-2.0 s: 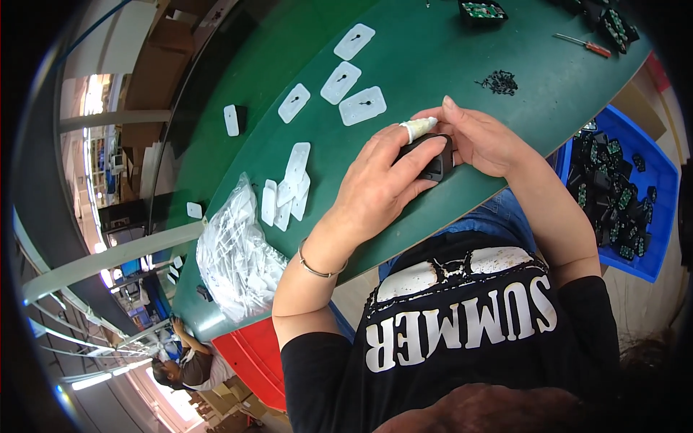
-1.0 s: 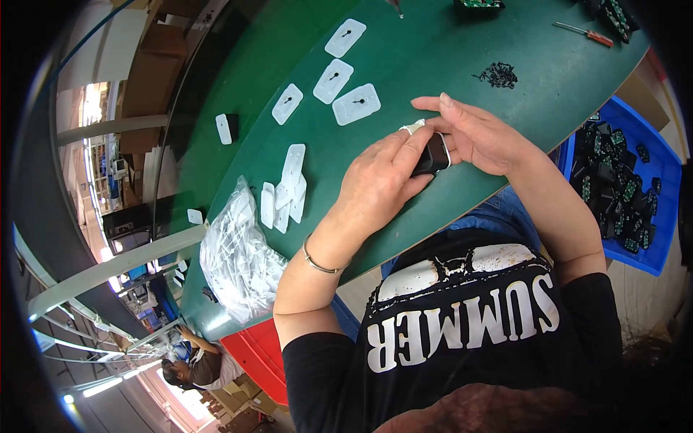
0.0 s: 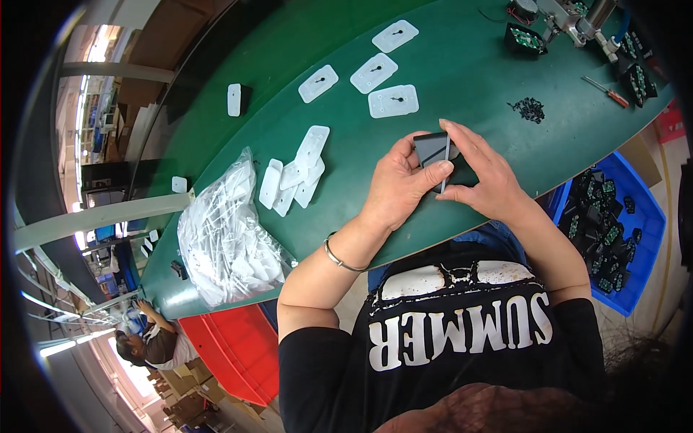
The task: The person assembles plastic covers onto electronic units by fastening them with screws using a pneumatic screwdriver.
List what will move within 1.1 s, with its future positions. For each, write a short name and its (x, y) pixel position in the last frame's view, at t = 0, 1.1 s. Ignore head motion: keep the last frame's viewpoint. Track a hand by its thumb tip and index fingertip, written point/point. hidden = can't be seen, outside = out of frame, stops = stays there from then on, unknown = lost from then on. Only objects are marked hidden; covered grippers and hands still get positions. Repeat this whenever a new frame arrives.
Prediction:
left hand: (453, 162)/(444, 138) (454, 172)/(445, 124)
right hand: (450, 192)/(453, 126) (464, 157)/(450, 118)

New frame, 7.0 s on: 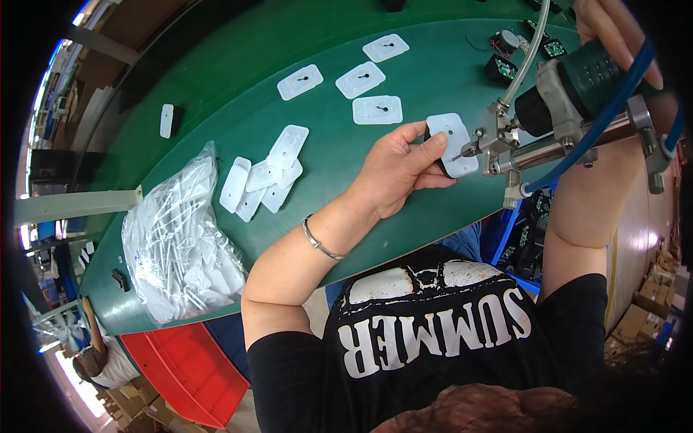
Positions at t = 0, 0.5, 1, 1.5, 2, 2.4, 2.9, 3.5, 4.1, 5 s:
black electronic unit: (432, 146) (330, 76) (271, 47) (261, 57) (232, 87) stops
white plastic cover: (453, 145) (405, 122) (278, 39) (230, 71) stops
left hand: (450, 135)/(456, 132) (409, 112)/(410, 104) (283, 30)/(273, 29) (240, 58)/(279, 38) (305, 200)/(362, 125) (309, 204)/(362, 134) (432, 269)/(359, 159) (378, 231)/(377, 143) (308, 186)/(386, 139) (434, 253)/(347, 157)

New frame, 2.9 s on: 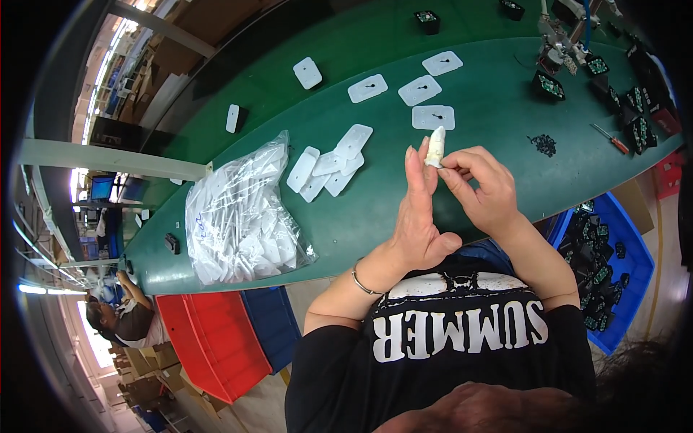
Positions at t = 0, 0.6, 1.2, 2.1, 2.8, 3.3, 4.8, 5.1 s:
left hand: (464, 249)/(411, 148) (419, 203)/(429, 140) (368, 168)/(437, 138) (466, 233)/(402, 147) (474, 229)/(420, 145) (403, 191)/(424, 137) (494, 243)/(461, 160) (487, 231)/(453, 155)
right hand: (451, 170)/(454, 161) (442, 182)/(450, 174) (447, 171)/(453, 162) (447, 169)/(450, 159) (439, 206)/(444, 201) (446, 180)/(453, 168) (452, 185)/(459, 178) (452, 195)/(458, 191)

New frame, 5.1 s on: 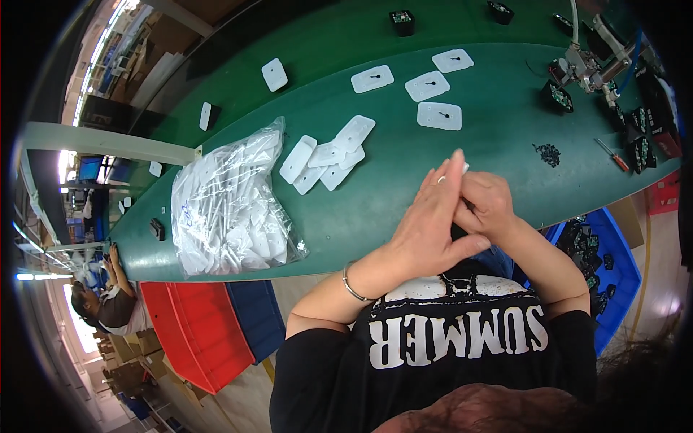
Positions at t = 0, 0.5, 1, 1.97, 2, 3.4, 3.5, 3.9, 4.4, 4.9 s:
black electronic unit: (402, 23) (402, 23) (402, 23) (370, 118) (371, 128) (455, 168) (457, 170) (449, 215) (437, 211) (479, 176)
white plastic cover: (439, 116) (439, 116) (439, 116) (440, 151) (441, 156) hidden hidden hidden (439, 235) (487, 195)
left hand: (489, 239)/(461, 157) (391, 166)/(445, 142) (410, 56)/(369, 32) (350, 114)/(365, 97) (353, 127)/(369, 107) (443, 190)/(455, 149) (444, 192)/(460, 147) (437, 256)/(460, 196) (448, 236)/(448, 195) (493, 199)/(496, 163)
right hand: (454, 197)/(461, 194) (471, 160)/(458, 150) (446, 135)/(442, 130) (458, 163)/(454, 123) (459, 170)/(454, 130) (490, 196)/(494, 172) (490, 197)/(493, 172) (492, 196)/(493, 172) (474, 227)/(480, 178) (495, 199)/(487, 163)

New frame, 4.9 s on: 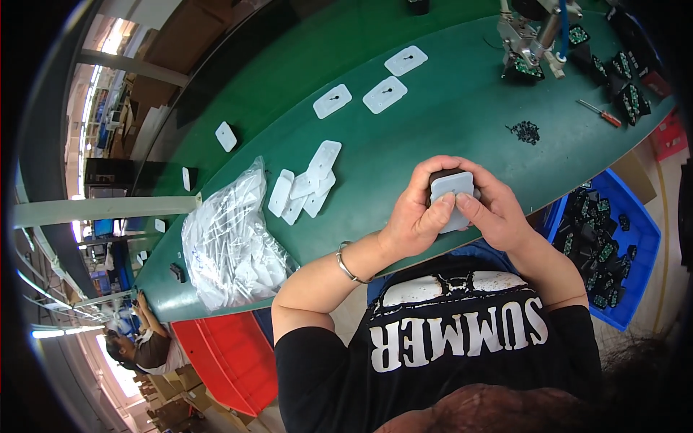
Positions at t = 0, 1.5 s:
pneumatic screwdriver: (533, 30) (513, 5)
black electronic unit: (444, 179) (441, 156)
white plastic cover: (453, 198) (457, 158)
left hand: (459, 201)/(460, 161) (460, 154)/(464, 132)

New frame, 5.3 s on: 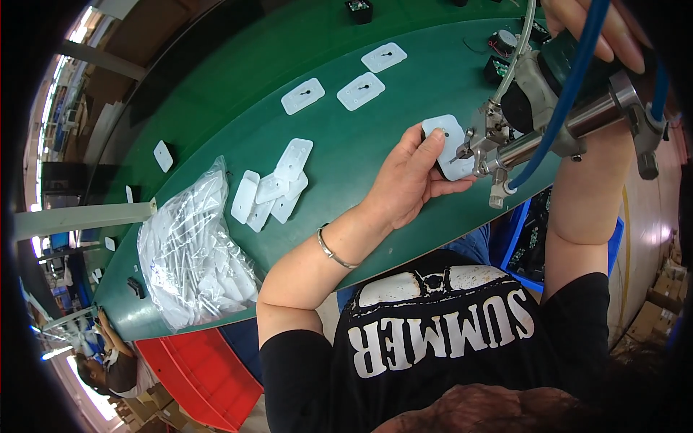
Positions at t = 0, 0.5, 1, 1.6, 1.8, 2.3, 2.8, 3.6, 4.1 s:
black electronic unit: (432, 152) (401, 140) (312, 105) (240, 86) stops
white plastic cover: (449, 146) (417, 133) (255, 65) (231, 82) stops
black electronic unit: (360, 11) (360, 11) (360, 11) (360, 11) (346, 9) (349, 39) (462, 160) (464, 166) (433, 241)
white plastic cover: (384, 57) (384, 57) (384, 57) (382, 63) (395, 72) (431, 161) (451, 163) hidden hidden
left hand: (443, 131)/(455, 128) (408, 115)/(417, 110) (257, 59)/(248, 60) (364, 28)/(314, 11) (366, 19)/(332, 14) (314, 39)/(320, 38) (437, 182)/(446, 144) (434, 186)/(452, 147) (413, 259)/(436, 234)

